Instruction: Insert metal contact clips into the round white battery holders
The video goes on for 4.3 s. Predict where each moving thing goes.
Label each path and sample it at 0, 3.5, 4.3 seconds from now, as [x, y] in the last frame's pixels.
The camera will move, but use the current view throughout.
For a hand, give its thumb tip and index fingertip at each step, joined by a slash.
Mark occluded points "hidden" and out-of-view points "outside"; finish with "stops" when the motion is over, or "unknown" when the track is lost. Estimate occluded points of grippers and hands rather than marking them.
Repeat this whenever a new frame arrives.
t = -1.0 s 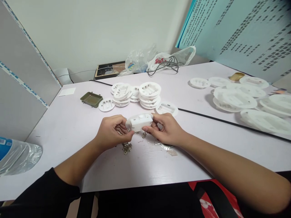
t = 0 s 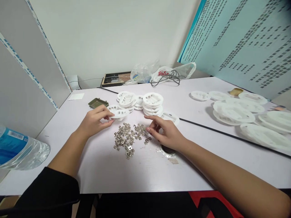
right hand: [147, 129]/[143, 119] [148, 133]/[141, 127] [146, 132]/[148, 131]

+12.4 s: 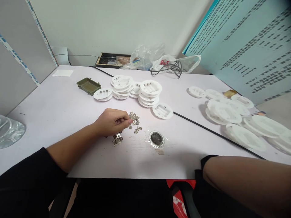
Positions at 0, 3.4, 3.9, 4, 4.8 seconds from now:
left hand: [132, 121]/[126, 126] [126, 113]/[128, 118] [127, 113]/[123, 117] [124, 111]/[125, 115] [124, 110]/[124, 115]

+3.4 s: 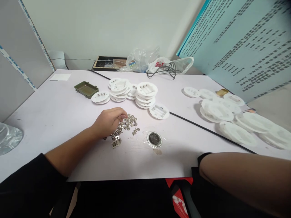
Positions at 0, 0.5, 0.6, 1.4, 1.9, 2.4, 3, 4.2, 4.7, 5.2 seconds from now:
round white battery holder: [159, 111] [159, 111] [159, 111] [159, 111] [161, 114] [164, 112] [137, 113] [143, 110] [145, 109] [147, 108]
left hand: [125, 115]/[127, 119] [125, 115]/[121, 119] [123, 113]/[124, 117] [123, 112]/[122, 117] [128, 118]/[125, 123] [116, 108]/[117, 107] [98, 103]/[100, 103] [129, 126]/[127, 126] [129, 124]/[126, 125] [125, 119]/[125, 122]

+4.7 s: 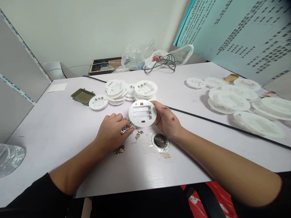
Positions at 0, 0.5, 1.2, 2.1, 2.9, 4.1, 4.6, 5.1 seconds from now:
round white battery holder: [142, 113] [144, 113] [145, 115] [136, 125] [135, 122] hidden [141, 117] [138, 118]
metal contact clip: hidden hidden [127, 122] hidden [132, 121] hidden hidden [123, 113]
left hand: [131, 129]/[128, 129] [125, 123]/[126, 127] [126, 120]/[124, 125] [122, 122]/[131, 120] [134, 123]/[133, 116] [126, 125]/[127, 128] [124, 122]/[124, 126] [122, 115]/[123, 111]
right hand: [153, 103]/[142, 107] [155, 101]/[143, 106] [148, 108]/[144, 108] [139, 122]/[137, 122] [134, 126]/[135, 130] unknown

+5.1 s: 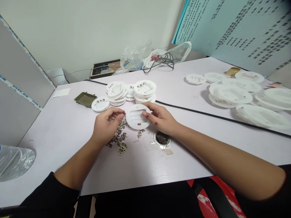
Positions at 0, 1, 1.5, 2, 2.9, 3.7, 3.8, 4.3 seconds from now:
round white battery holder: [139, 117] [135, 120] [138, 120] [139, 120] [143, 119] [141, 123] [140, 123] [139, 119]
metal contact clip: [125, 113] [128, 122] [129, 122] [130, 123] [135, 123] hidden hidden hidden
left hand: [124, 115]/[124, 111] [128, 120]/[125, 122] [133, 122]/[124, 115] [136, 129]/[128, 119] [134, 130]/[135, 129] [138, 135]/[132, 131] [139, 138]/[133, 131] [137, 132]/[133, 128]
right hand: [141, 112]/[136, 108] [139, 126]/[132, 112] [143, 128]/[135, 111] [149, 125]/[137, 113] [143, 141]/[141, 105] [139, 130]/[149, 126] [140, 129]/[148, 126] [139, 125]/[148, 125]

